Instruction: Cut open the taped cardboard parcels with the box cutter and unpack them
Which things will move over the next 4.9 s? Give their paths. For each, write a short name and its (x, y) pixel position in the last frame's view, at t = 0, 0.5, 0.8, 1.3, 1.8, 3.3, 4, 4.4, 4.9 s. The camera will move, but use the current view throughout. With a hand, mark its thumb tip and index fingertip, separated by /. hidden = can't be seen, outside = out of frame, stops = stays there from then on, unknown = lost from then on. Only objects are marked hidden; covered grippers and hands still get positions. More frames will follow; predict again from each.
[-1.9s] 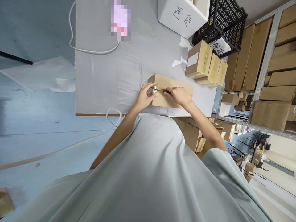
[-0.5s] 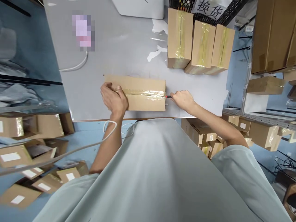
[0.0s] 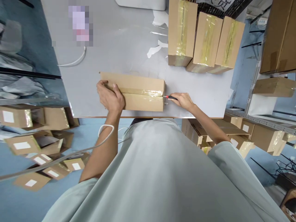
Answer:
long taped cardboard box: (133, 93) (127, 91) (115, 91) (141, 96) (125, 99) (124, 102) (132, 101) (126, 102) (124, 101)
red and black box cutter: (171, 97) (182, 99) (156, 102) (161, 98) (131, 110) (97, 114) (102, 123) (147, 121) (156, 101)
left hand: (115, 87)/(107, 82) (101, 85)/(94, 80) (83, 83)/(80, 80) (126, 87)/(130, 85) (107, 85)/(108, 75) (104, 86)/(107, 78) (107, 85)/(110, 77) (119, 93)/(116, 79) (150, 100)/(151, 92)
right hand: (170, 98)/(170, 98) (176, 98)/(178, 102) (146, 99)/(153, 103) (152, 101)/(160, 106) (123, 119)/(130, 100) (97, 131)/(104, 106) (105, 145)/(111, 123) (145, 134)/(152, 114) (156, 113)/(160, 96)

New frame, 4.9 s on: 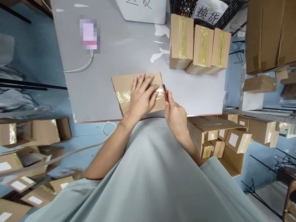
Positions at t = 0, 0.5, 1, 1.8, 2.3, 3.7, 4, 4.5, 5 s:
long taped cardboard box: (139, 95) (136, 94) (138, 95) (142, 97) (143, 96) (144, 93) (130, 94) (130, 93) (133, 93)
red and black box cutter: (166, 95) (164, 92) (166, 101) (169, 104) (170, 106) (171, 88) (140, 93) (124, 96) (117, 96)
left hand: (161, 94)/(161, 87) (161, 93)/(161, 86) (161, 94)/(164, 89) (163, 96)/(166, 89) (162, 97)/(166, 91) (118, 89)/(125, 89) (118, 104)/(114, 87) (117, 103)/(116, 87) (117, 102)/(118, 87)
right hand: (167, 105)/(169, 90) (166, 106)/(167, 90) (168, 113)/(168, 96) (170, 118)/(171, 103) (170, 117)/(170, 100) (170, 93)/(172, 93) (138, 96)/(138, 88) (118, 99)/(125, 94) (118, 97)/(122, 94)

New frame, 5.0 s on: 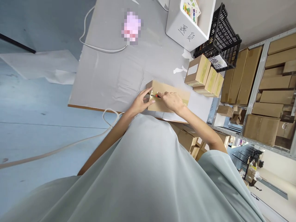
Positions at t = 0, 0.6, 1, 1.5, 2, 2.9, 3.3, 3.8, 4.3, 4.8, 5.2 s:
long taped cardboard box: (168, 97) (167, 97) (163, 98) (164, 97) (160, 97) (176, 99) (177, 100) (178, 101) (180, 101) (177, 98) (176, 98)
red and black box cutter: (159, 96) (191, 104) (188, 104) (189, 105) (182, 106) (185, 107) (170, 105) (166, 109) (191, 113) (194, 107) (191, 105)
left hand: (155, 100)/(152, 87) (155, 98)/(147, 89) (148, 96)/(145, 91) (147, 94)/(147, 93) (133, 89)/(133, 88) (167, 88)/(170, 84) (167, 88)/(171, 84) (167, 89)/(170, 85) (174, 92)/(179, 86) (189, 102)/(190, 99) (189, 102)/(189, 100)
right hand: (162, 97)/(160, 95) (195, 105)/(192, 105) (191, 106)/(188, 104) (189, 104)/(184, 104) (184, 102)/(179, 102) (183, 105)/(184, 100) (169, 106)/(170, 99) (167, 112)/(167, 109) (191, 114)/(188, 112) (194, 108)/(192, 102) (192, 106)/(190, 101)

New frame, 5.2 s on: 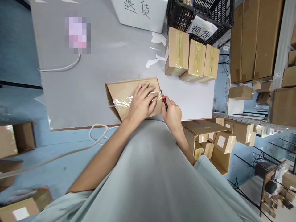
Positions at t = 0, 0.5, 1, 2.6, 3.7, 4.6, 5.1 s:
long taped cardboard box: (134, 99) (135, 101) (135, 100) (142, 97) (143, 101) (146, 99) (143, 101)
red and black box cutter: (165, 102) (164, 104) (168, 113) hidden (181, 107) stops
left hand: (156, 99)/(160, 95) (158, 100)/(161, 97) (154, 100)/(158, 96) (111, 88)/(116, 86) (139, 118)/(145, 112) (135, 113)/(136, 105) (155, 102)/(157, 97)
right hand: (164, 104)/(164, 97) (164, 107)/(163, 102) (169, 116)/(167, 111) (170, 98)/(171, 99) (157, 82)/(152, 78) (162, 109)/(162, 101) (166, 110)/(165, 102)

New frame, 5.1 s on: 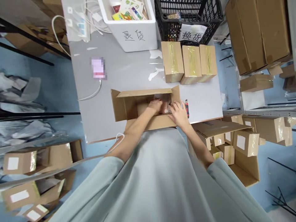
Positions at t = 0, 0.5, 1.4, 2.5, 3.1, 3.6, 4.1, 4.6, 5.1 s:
long taped cardboard box: (147, 109) (144, 108) (137, 110) stops
small pink booklet with colorful picture: (164, 105) (161, 102) (154, 95) (136, 99) (145, 101) (161, 99) (147, 95) (132, 104) (134, 97)
right hand: (169, 114)/(167, 106) (166, 113)/(162, 109) (145, 104)/(147, 107) (125, 103)/(133, 98) (142, 104)/(144, 101) (141, 101)/(138, 101) (142, 101)/(143, 99) (116, 123)/(112, 119) (120, 107)/(123, 103)

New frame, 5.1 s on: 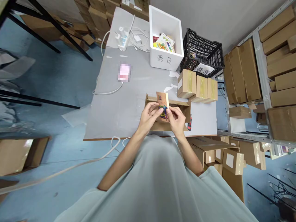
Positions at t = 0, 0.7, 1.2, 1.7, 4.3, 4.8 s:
small pink booklet with colorful picture: (163, 104) (167, 115) (164, 114) (175, 41) hidden hidden
left hand: (164, 109)/(159, 106) (165, 123)/(166, 116) (160, 114)/(160, 111) (165, 54)/(166, 47) unknown
right hand: (167, 109)/(165, 107) (163, 119)/(162, 114) (167, 122)/(169, 115) (179, 58)/(180, 54) unknown

